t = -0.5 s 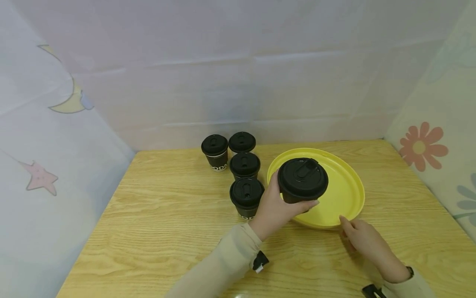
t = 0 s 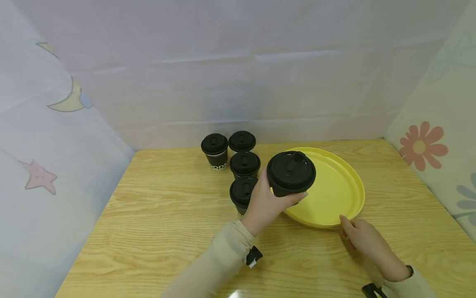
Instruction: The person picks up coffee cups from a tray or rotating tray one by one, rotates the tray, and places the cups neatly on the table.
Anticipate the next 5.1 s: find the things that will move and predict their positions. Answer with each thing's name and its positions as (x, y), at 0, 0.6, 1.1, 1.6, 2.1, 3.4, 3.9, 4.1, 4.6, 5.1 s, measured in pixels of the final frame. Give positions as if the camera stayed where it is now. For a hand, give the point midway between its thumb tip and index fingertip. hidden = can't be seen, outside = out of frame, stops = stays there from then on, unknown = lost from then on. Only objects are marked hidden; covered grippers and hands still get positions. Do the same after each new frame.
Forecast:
black lidded coffee cup: (291, 176) (275, 166) (257, 160) (249, 159) (239, 158) (214, 158) (209, 162) (207, 165) (207, 167) (207, 168)
left hand: (299, 175) (281, 164) (266, 159) (256, 158) (246, 156) (223, 156) (216, 160) (214, 161) unknown

